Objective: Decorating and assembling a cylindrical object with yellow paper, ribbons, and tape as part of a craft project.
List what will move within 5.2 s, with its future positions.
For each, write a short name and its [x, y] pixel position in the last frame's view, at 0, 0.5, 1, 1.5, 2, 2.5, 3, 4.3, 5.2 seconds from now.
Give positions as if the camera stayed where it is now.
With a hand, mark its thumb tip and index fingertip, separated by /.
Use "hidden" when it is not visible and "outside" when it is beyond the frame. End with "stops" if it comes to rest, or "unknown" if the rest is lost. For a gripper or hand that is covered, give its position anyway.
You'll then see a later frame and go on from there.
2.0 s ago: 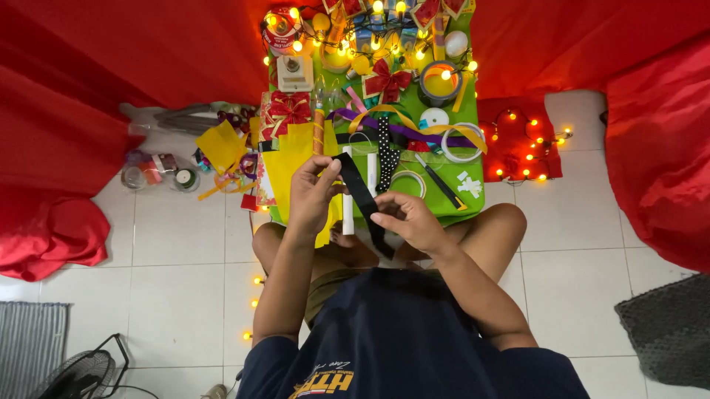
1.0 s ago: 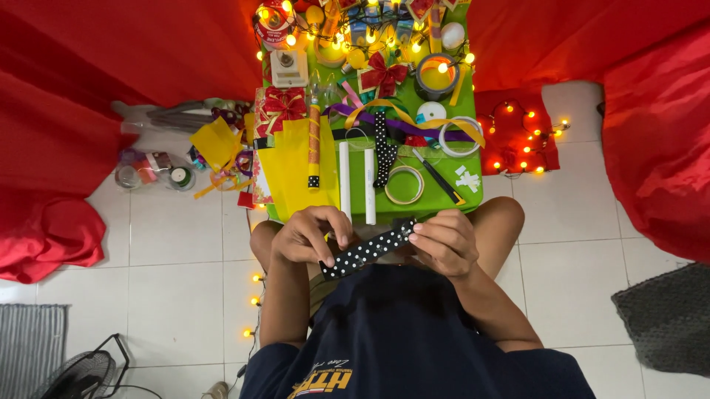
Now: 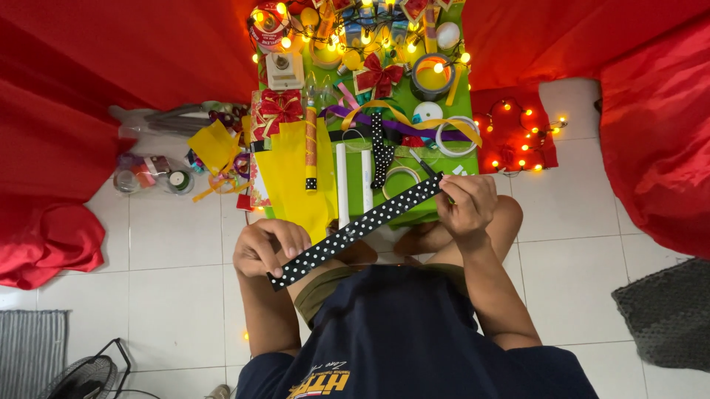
black polka-dot ribbon: [357, 229] [350, 223] [342, 224] [341, 224] [351, 271] [360, 256] [360, 262] [358, 236] [366, 254]
left hand: [270, 274]/[278, 276] [242, 268]/[245, 271] [232, 266]/[233, 268] [232, 267]/[233, 268] [321, 263]/[328, 262] [307, 240]/[313, 237] [302, 246]/[309, 239] [312, 213]/[319, 211] [352, 258]/[364, 248]
right hand: [451, 179]/[439, 181] [466, 175]/[472, 176] [461, 180]/[473, 183] [464, 178]/[473, 183] [404, 249]/[356, 245] [398, 264]/[398, 264] [407, 272]/[399, 270] [406, 246]/[396, 243] [402, 239]/[390, 223]

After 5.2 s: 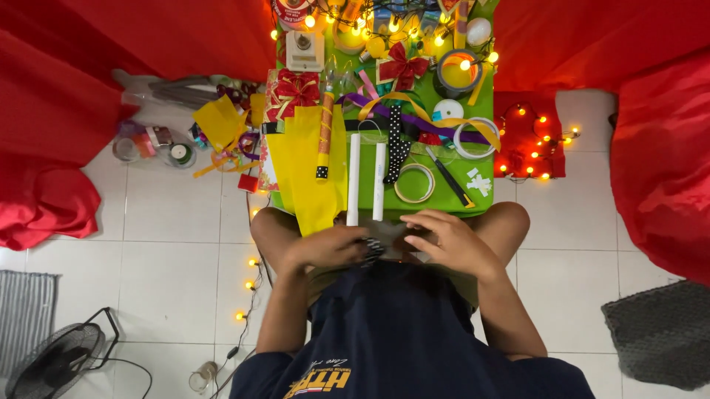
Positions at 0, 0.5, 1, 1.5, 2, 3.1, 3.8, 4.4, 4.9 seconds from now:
black polka-dot ribbon: [372, 249] [201, 178] [239, 171] stops
black polka-dot ribbon: [397, 145] [397, 145] [397, 145] [400, 157] [382, 219] [386, 167] [424, 149] stops
left hand: [359, 252]/[371, 243] [259, 167]/[229, 158] [393, 183]/[384, 166] [394, 165]/[391, 162] [353, 202]/[352, 198] [310, 160]/[297, 153] [294, 158]/[287, 147] [311, 142]/[302, 136] [300, 171]/[299, 161]
right hand: [413, 238]/[402, 221] [421, 242]/[413, 221] [423, 251]/[415, 233] [418, 223]/[414, 203] [393, 236]/[395, 234] [454, 179]/[460, 191] [437, 201]/[437, 193] [342, 164]/[345, 153] [329, 117]/[344, 108]

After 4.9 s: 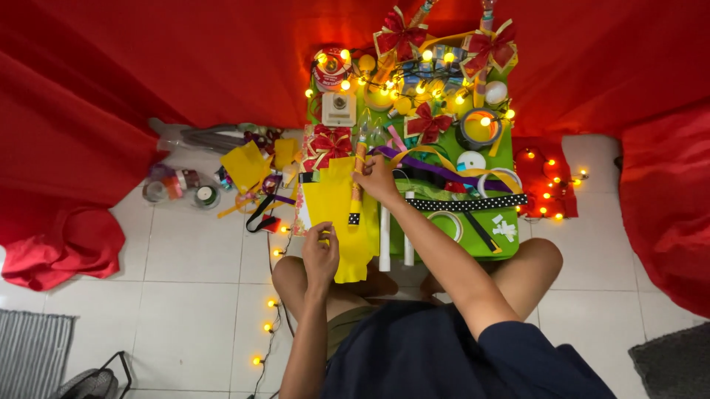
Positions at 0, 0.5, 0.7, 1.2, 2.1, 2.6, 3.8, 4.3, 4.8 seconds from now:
orange wrapped tube with candle bulb: [358, 177] [363, 206] [371, 217] [361, 213] [345, 200] [345, 203] [354, 212] stops
red bow with gold trim: [428, 124] [428, 124] [428, 124] [428, 124] [424, 128] [485, 110] [422, 264] [425, 276] [427, 285]
left hand: [332, 233]/[330, 223] [364, 247]/[359, 224] [374, 253]/[363, 227] [370, 235]/[364, 220] [352, 218]/[340, 211] [355, 225]/[340, 216] [412, 273]/[394, 264] [413, 280]/[399, 270] [419, 287]/[405, 267]
right hand: [354, 174]/[368, 165] [357, 232]/[368, 211] [367, 225]/[377, 206] [396, 160]/[401, 150] [430, 133]/[434, 120] [471, 114]/[479, 108] [445, 297]/[450, 297] [443, 282]/[444, 281] [451, 295]/[442, 294]

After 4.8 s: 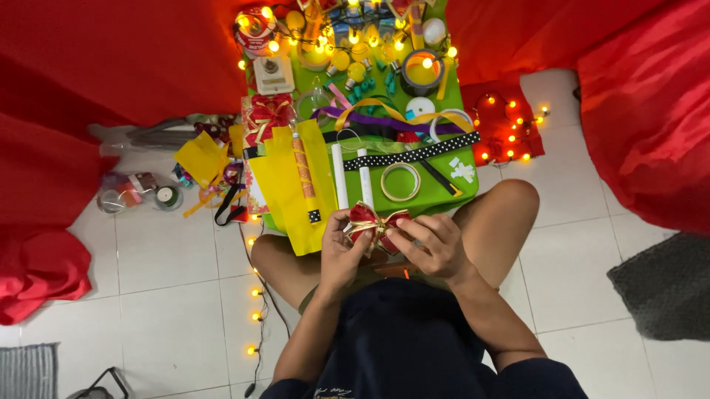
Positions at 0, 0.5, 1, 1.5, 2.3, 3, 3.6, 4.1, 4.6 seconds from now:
red bow with gold trim: [378, 227] [384, 238] [368, 220] [337, 223] [336, 226] [336, 227] [338, 228] [356, 228] [361, 226]
left hand: [375, 233]/[359, 215] [382, 235]/[380, 219] [367, 212]/[363, 207] [333, 215]/[329, 212] [329, 219]/[326, 215] [333, 220]/[329, 215] [337, 222]/[332, 218] [358, 226]/[353, 220] [371, 235]/[363, 224]
right hand: [396, 230]/[388, 231] [395, 237]/[390, 234] [392, 235]/[393, 236] [463, 180]/[466, 177] [454, 173]/[464, 169] [451, 175]/[470, 166] [442, 173]/[447, 181] [363, 232]/[363, 215] [368, 232]/[369, 222]

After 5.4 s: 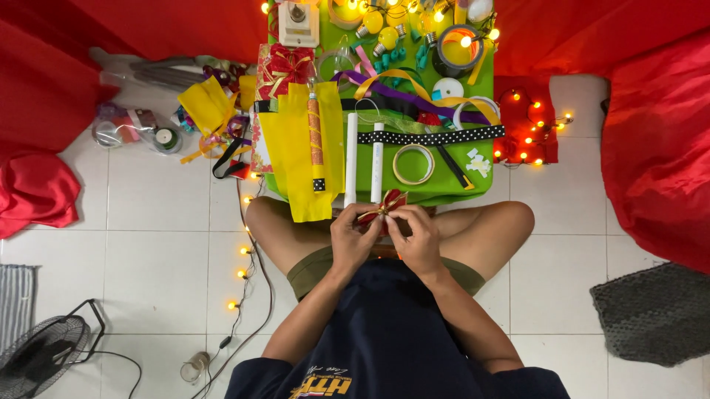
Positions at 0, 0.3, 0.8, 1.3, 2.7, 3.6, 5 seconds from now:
red bow with gold trim: [383, 211] [376, 204] [369, 165] stops
pale yellow tape roll: [413, 164] [413, 164] [416, 167] [402, 203] [416, 207] [413, 210] [413, 238]
left hand: [384, 218]/[380, 210] [369, 208]/[364, 200] [363, 170]/[341, 136] [398, 224]/[385, 195] [391, 214]/[391, 213] [388, 214]/[390, 212] [393, 254]/[410, 223]
right hand: [388, 217]/[388, 215] [398, 209]/[403, 197] [415, 189]/[415, 183] [401, 225]/[401, 219] [403, 227]/[407, 217] [401, 227]/[404, 216] [425, 246]/[420, 229]

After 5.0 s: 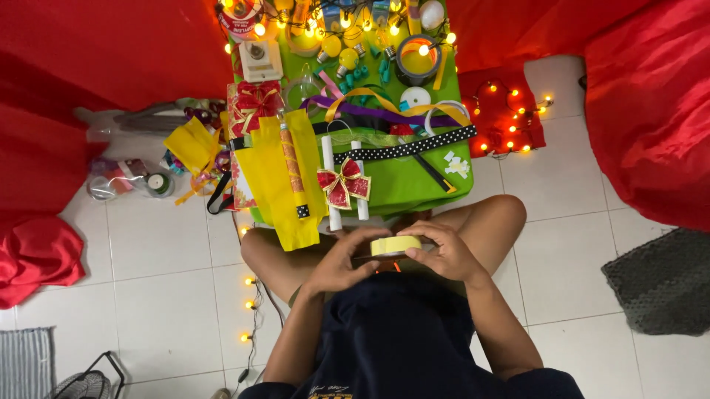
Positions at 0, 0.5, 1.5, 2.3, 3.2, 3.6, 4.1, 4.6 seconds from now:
pale yellow tape roll: [396, 246] [384, 229] [339, 213] [352, 219] [350, 219] [349, 217] [344, 216] [312, 211]
black and yellow utility knife: [433, 173] [429, 172] [387, 252] [389, 251] [382, 251] [384, 250] [383, 252] [412, 224]
left hand: [377, 265]/[387, 232] [379, 252]/[378, 229] [320, 232]/[341, 220] [352, 239]/[355, 236] [350, 237]/[352, 236] [349, 237]/[352, 234] [346, 236]/[345, 237] [318, 230]/[317, 230]
right hand: [406, 253]/[399, 237] [427, 182]/[432, 167] [402, 255]/[390, 243] [399, 253]/[387, 242] [392, 251]/[380, 242] [394, 251]/[384, 241] [392, 251]/[382, 242] [418, 233]/[417, 218]

